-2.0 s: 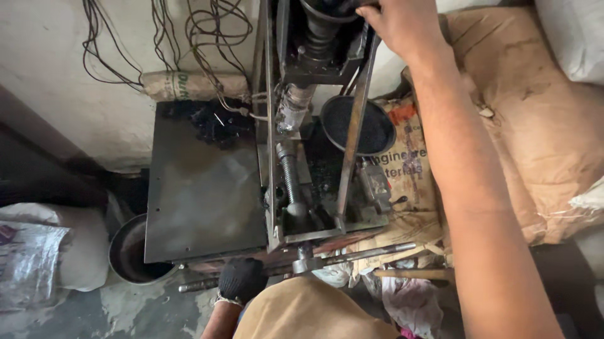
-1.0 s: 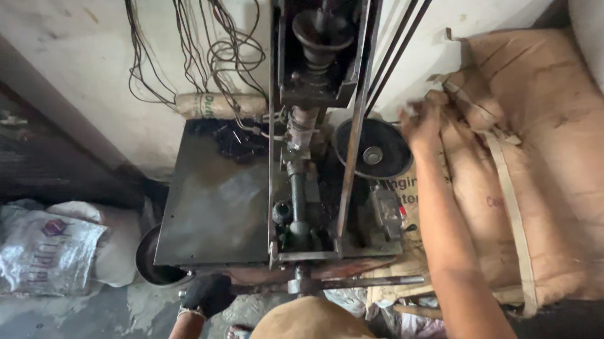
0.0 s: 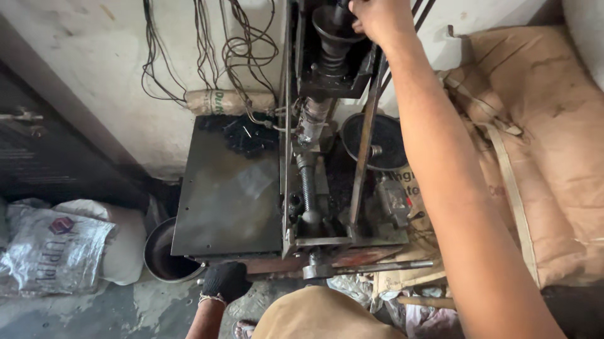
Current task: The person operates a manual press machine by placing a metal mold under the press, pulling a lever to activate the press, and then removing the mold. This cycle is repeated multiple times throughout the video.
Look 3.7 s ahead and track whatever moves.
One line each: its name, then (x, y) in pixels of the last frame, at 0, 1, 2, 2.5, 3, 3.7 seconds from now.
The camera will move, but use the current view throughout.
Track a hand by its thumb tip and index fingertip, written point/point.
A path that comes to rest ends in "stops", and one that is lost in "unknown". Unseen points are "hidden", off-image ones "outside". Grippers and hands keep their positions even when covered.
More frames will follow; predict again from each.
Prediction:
small black switch lever: (417, 216) (417, 216) (419, 173) (422, 175) (423, 176) (423, 213)

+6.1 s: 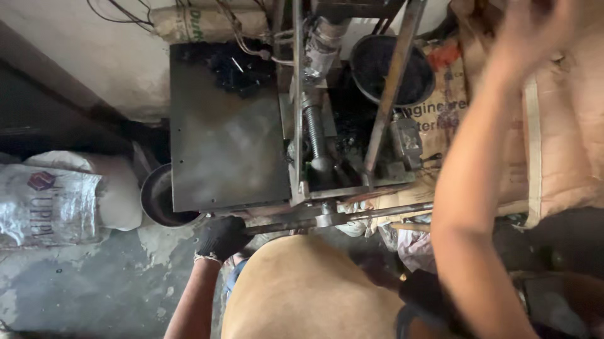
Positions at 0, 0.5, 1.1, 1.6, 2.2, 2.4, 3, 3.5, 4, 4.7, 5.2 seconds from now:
long steel clamp handle bar: (328, 219) (348, 228) (341, 227) (345, 226) (347, 226) (341, 223) (337, 228) stops
metal mold half with cavities: (310, 87) (310, 87) (310, 87) (310, 87) (310, 87) (310, 87) (298, 106) (257, 134) (233, 172) (246, 171) (238, 170)
metal mold cover plate: (310, 82) (310, 82) (310, 82) (310, 82) (310, 82) (310, 82) (300, 105) (261, 135) (239, 175) (254, 175) (248, 176)
left hand: (252, 235)/(242, 234) (253, 240)/(244, 241) (271, 235)/(274, 229) (220, 204)/(223, 198) (219, 198)/(223, 192) (251, 169)/(252, 161) (299, 88)/(280, 78) (241, 131)/(232, 106) (232, 179)/(205, 142) (240, 178)/(241, 132) (230, 180)/(223, 137)
right hand: outside (478, 193)/(468, 193) (407, 214)/(405, 211) (320, 221)/(326, 225) (494, 196)/(477, 201) (448, 159)/(444, 165) (328, 100)/(327, 103) (325, 158)/(327, 148) (317, 167)/(322, 162) (318, 162)/(321, 158) (309, 165)/(310, 160)

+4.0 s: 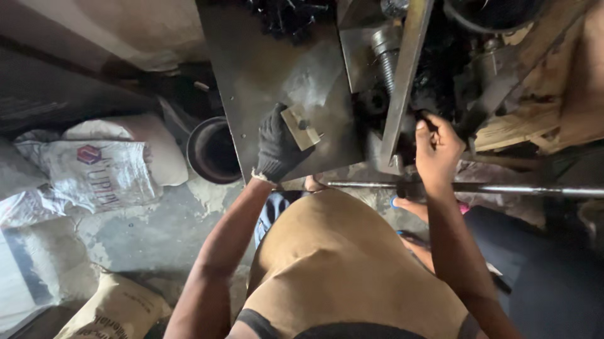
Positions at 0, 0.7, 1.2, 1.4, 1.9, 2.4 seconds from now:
metal mold half with cavities: (302, 130) (325, 132) (318, 133) (301, 125) stops
metal mold cover plate: (299, 126) (320, 126) (312, 128) (276, 140) (275, 140) (282, 139)
black molded plastic piece: hidden hidden hidden (303, 127) (290, 126) (298, 74)
left hand: (314, 144)/(281, 107) (331, 147)/(329, 94) (317, 149)/(307, 101) (291, 159)/(261, 112) (277, 169)/(254, 117) (285, 168)/(251, 123)
right hand: (420, 125)/(424, 118) (425, 121)/(428, 115) (423, 130)/(423, 123) (341, 155)/(340, 150) (286, 137)/(289, 136) (331, 76)/(324, 72)

